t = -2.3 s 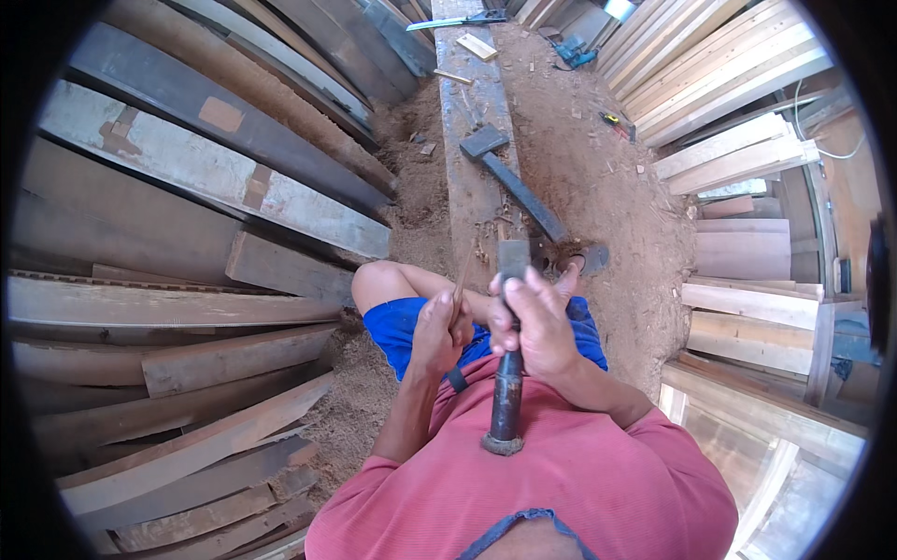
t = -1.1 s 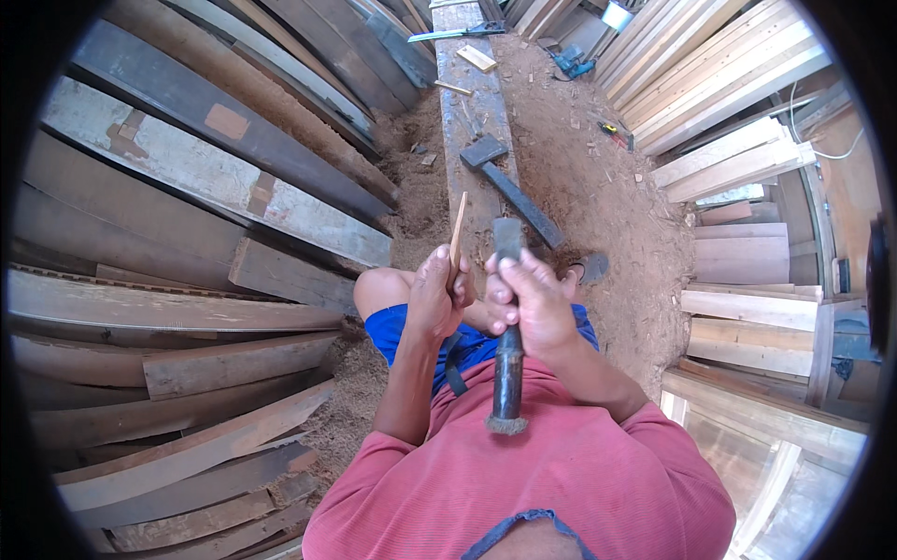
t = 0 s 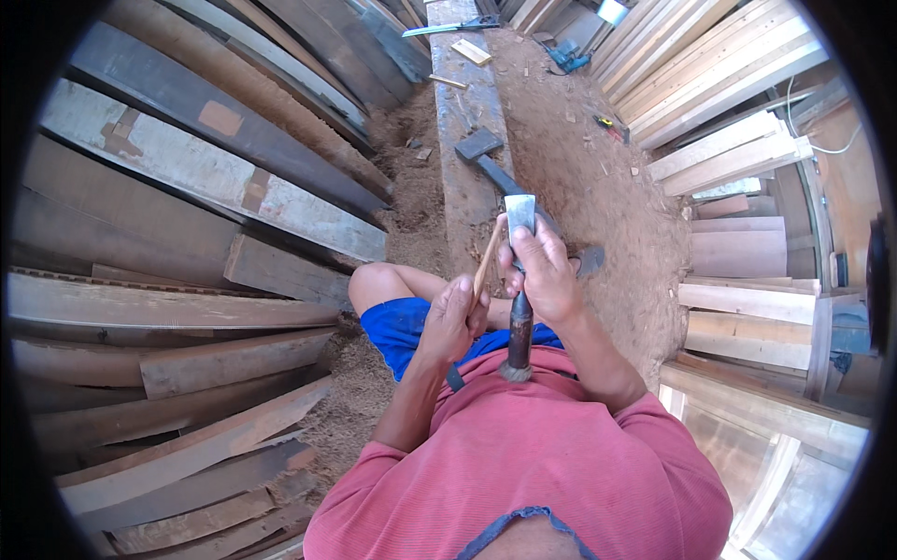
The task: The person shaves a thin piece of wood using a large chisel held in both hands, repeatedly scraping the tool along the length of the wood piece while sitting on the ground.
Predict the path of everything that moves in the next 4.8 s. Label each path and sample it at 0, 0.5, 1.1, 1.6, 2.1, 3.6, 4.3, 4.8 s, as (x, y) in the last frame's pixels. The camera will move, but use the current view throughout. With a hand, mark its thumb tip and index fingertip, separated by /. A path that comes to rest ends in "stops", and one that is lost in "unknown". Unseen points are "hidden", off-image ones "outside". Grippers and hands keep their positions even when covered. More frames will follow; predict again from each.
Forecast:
large chisel with dark handle: (520, 291) (497, 352) (517, 312) (489, 348) (518, 308) (538, 338) (555, 278) (506, 323)
thin tapered wooden peg: (486, 262) (472, 269) (484, 281) (461, 284) (474, 281) (473, 332) (508, 275) (483, 231)
left hand: (465, 278)/(486, 300) (449, 289)/(461, 305) (468, 295)/(477, 301) (453, 280)/(456, 282) (466, 293)/(467, 289) (471, 335)/(471, 335) (487, 293)/(503, 303) (471, 245)/(484, 260)
right hand: (512, 234)/(501, 238) (491, 284)/(478, 291) (506, 254)/(495, 257) (480, 280)/(466, 287) (505, 250)/(503, 261) (557, 279)/(539, 288) (525, 233)/(529, 241) (506, 253)/(491, 256)

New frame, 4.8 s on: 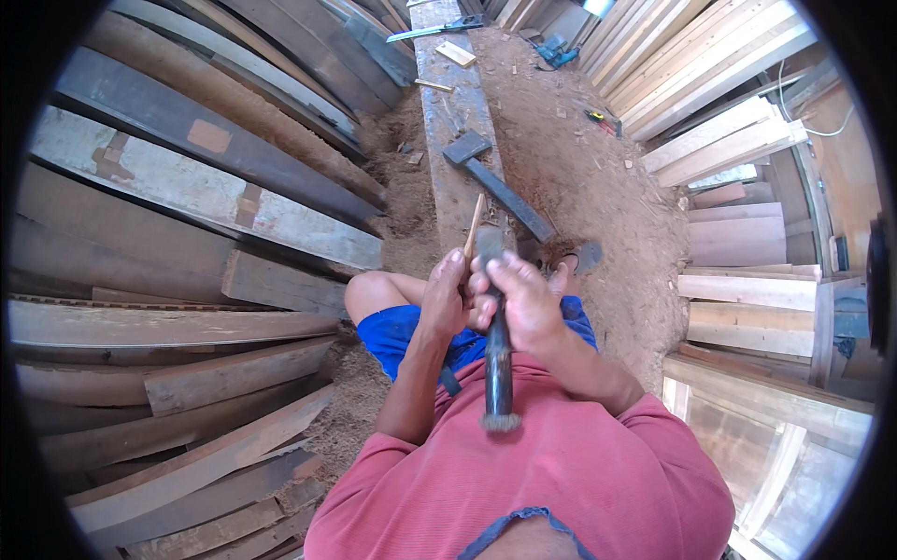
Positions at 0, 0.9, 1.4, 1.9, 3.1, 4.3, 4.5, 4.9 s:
large chisel with dark handle: (496, 330) (478, 357) (508, 343) (477, 364) (490, 344) (528, 339) (499, 338) (486, 359)
thin tapered wooden peg: (471, 238) (466, 231) (450, 291) (458, 244) (467, 235) (459, 312) (448, 268) (470, 252)
left hand: (459, 252)/(473, 267) (436, 244)/(460, 269) (432, 299)/(457, 316) (436, 273)/(454, 282) (446, 251)/(466, 264) (444, 318)/(465, 338) (430, 274)/(453, 290) (442, 268)/(468, 282)
right hand: (493, 260)/(478, 263) (460, 295)/(449, 301) (509, 278)/(497, 283) (459, 302)/(449, 314) (479, 275)/(467, 279) (541, 272)/(525, 283) (499, 268)/(484, 279) (471, 294)/(459, 307)

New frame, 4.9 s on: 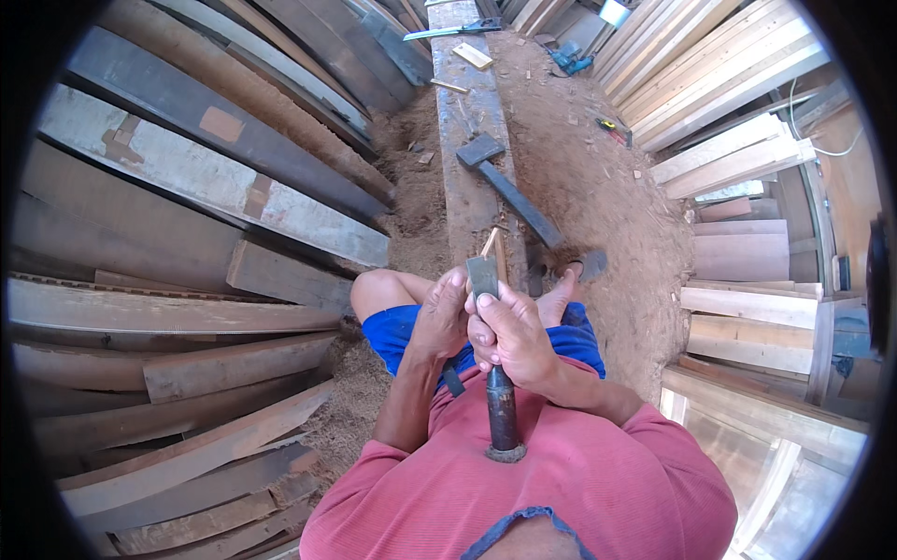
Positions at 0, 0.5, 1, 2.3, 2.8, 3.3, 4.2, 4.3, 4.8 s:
large chisel with dark handle: (495, 361) (554, 300) (564, 287) (613, 337) (598, 368) (588, 286) (529, 306) (526, 307) (470, 369)
thin tapered wooden peg: (482, 255) (480, 281) (518, 267) hidden hidden hidden hidden hidden hidden
flat narrow wooden strip: (500, 258) (500, 258) (500, 258) (491, 257) (480, 253) (503, 252) (472, 271) (462, 270) (455, 252)
left hand: (454, 269)/(479, 285) (460, 283)/(477, 310) (496, 278)/(501, 286) (498, 278)/(477, 275) (498, 273)/(485, 275) (502, 281)/(506, 273) (461, 272)/(479, 286) (454, 265)/(474, 280) (438, 251)/(455, 273)
right hand: (483, 296)/(470, 309) (546, 241)/(534, 243) (545, 244)/(543, 254) (621, 296)/(618, 306) (596, 334)/(594, 340) (582, 236)/(570, 231) (522, 265)/(512, 264) (522, 274)/(512, 272) (458, 326)/(446, 332)

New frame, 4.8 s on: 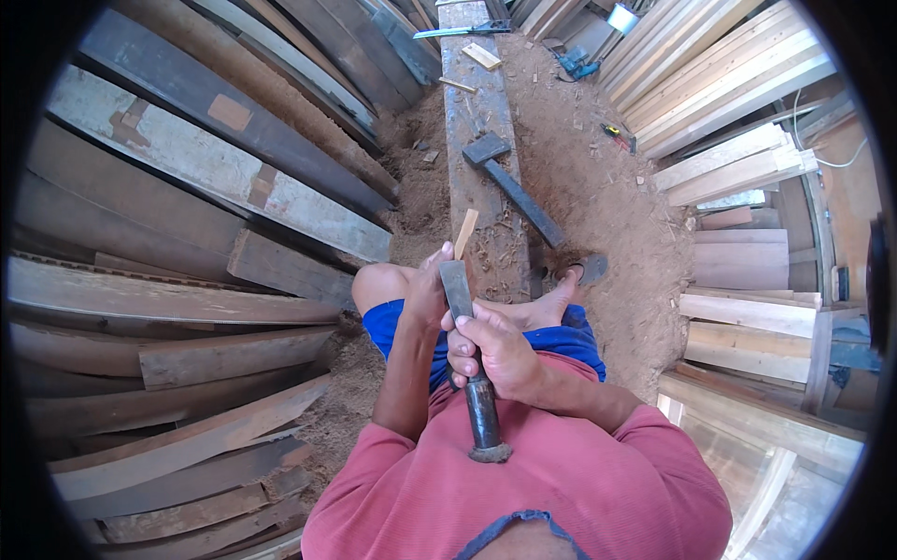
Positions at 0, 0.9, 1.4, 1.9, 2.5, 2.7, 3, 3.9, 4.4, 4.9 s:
large chisel with dark handle: (472, 361) (494, 361) (523, 317) (487, 355) (501, 323) (469, 350) (519, 344) (512, 298) (488, 315) (511, 343)
flat narrow wooden strip: (460, 245) (468, 259) (459, 259) (467, 257) (440, 250) (453, 228) (481, 318) (444, 261) (433, 244) (467, 328)
left hand: (444, 243)/(459, 266) (446, 277)/(471, 308) (443, 262)/(467, 280) (452, 276)/(467, 294) (425, 253)/(456, 265) (439, 239)/(456, 252) (458, 318)/(469, 335) (452, 275)/(467, 270) (425, 255)/(444, 261) (446, 318)/(456, 342)
right hand: (462, 317)/(449, 322) (492, 326)/(472, 336) (531, 271)/(515, 275) (478, 317)/(466, 324) (496, 278)/(486, 284) (458, 307)/(449, 314) (515, 300)/(504, 308) (490, 273)/(488, 273) (490, 257)/(475, 255) (510, 287)/(495, 298)

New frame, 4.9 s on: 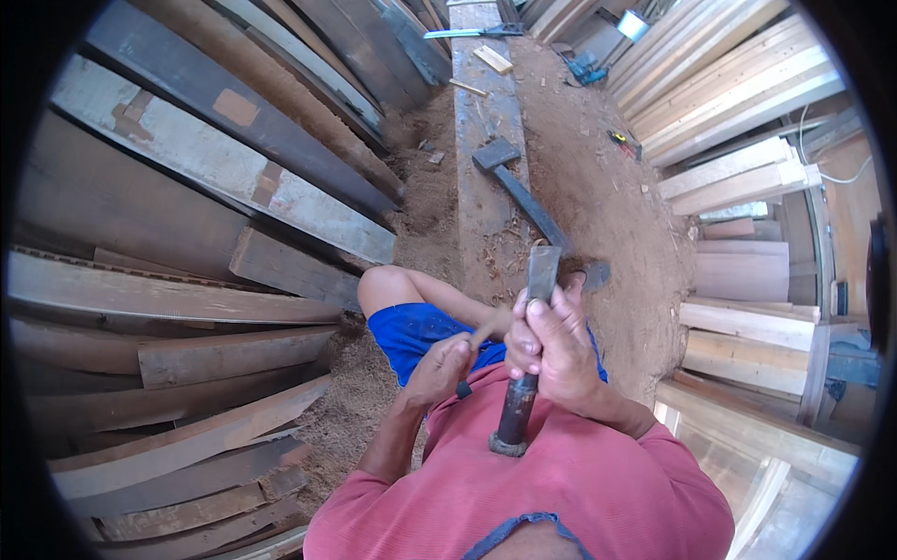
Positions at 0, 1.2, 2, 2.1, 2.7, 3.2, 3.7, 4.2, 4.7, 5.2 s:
large chisel with dark handle: (527, 356) (526, 299) (470, 371) (478, 365) (467, 368) (524, 351) (477, 372) (519, 327) (537, 311) (537, 319)
flat narrow wooden strip: (479, 336) (485, 304) (449, 259) (458, 265) (448, 251) (467, 329) (455, 262) (481, 279) (497, 296) (497, 306)
left hand: (457, 325)/(466, 349) (470, 302)/(495, 328) (433, 272)/(455, 280) (455, 297)/(477, 312) (431, 257)/(452, 274) (460, 324)/(470, 343) (448, 279)/(464, 300) (476, 292)/(478, 290) (480, 293)/(478, 257) unknown
right hand: (529, 300)/(512, 309) (501, 263)/(493, 267) (456, 319)/(443, 326) (481, 315)/(467, 321) (452, 313)/(439, 320) (527, 293)/(514, 296) (464, 320)/(453, 327) (510, 276)/(503, 275) (522, 268)/(525, 279) (523, 280)/(529, 294)

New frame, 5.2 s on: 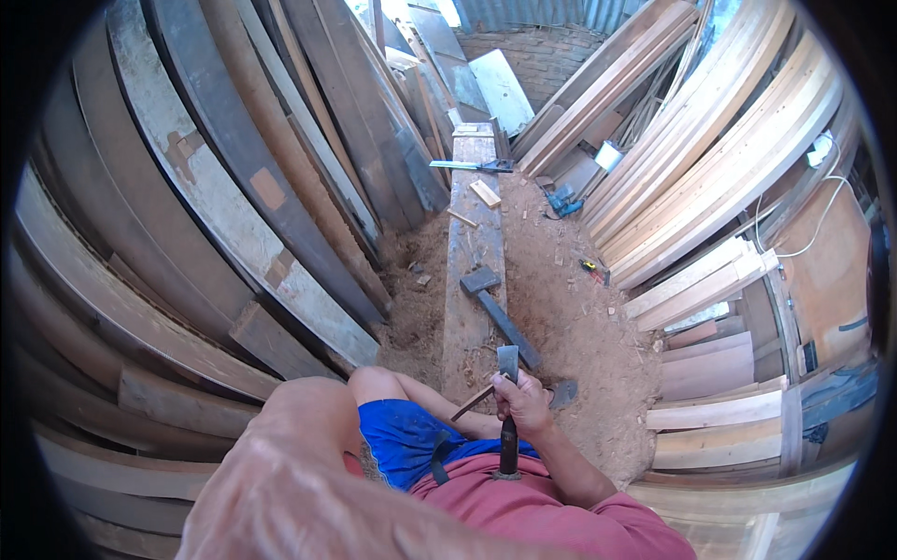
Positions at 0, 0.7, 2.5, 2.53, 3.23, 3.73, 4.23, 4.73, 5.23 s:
large chisel with dark handle: (507, 413) (514, 411) (522, 402) (523, 400) (536, 392) (530, 393) (514, 387) (472, 436) (473, 438)
flat narrow wooden strip: (474, 402) (480, 402) (487, 390) (488, 388) (503, 383) (499, 384) (474, 358) (458, 358) (456, 357)
left hand: outside outside outside outside (469, 319)/(482, 298) (492, 382)/(498, 390) (463, 359)/(472, 377) (440, 372)/(449, 390) (444, 369)/(455, 384)
right hand: (496, 381)/(501, 393) (505, 378)/(507, 389) (515, 364)/(516, 372) (517, 362)/(518, 371) (523, 357)/(522, 364) (512, 362)/(516, 367) (519, 348)/(511, 343) (462, 393)/(452, 395) (463, 394)/(454, 400)

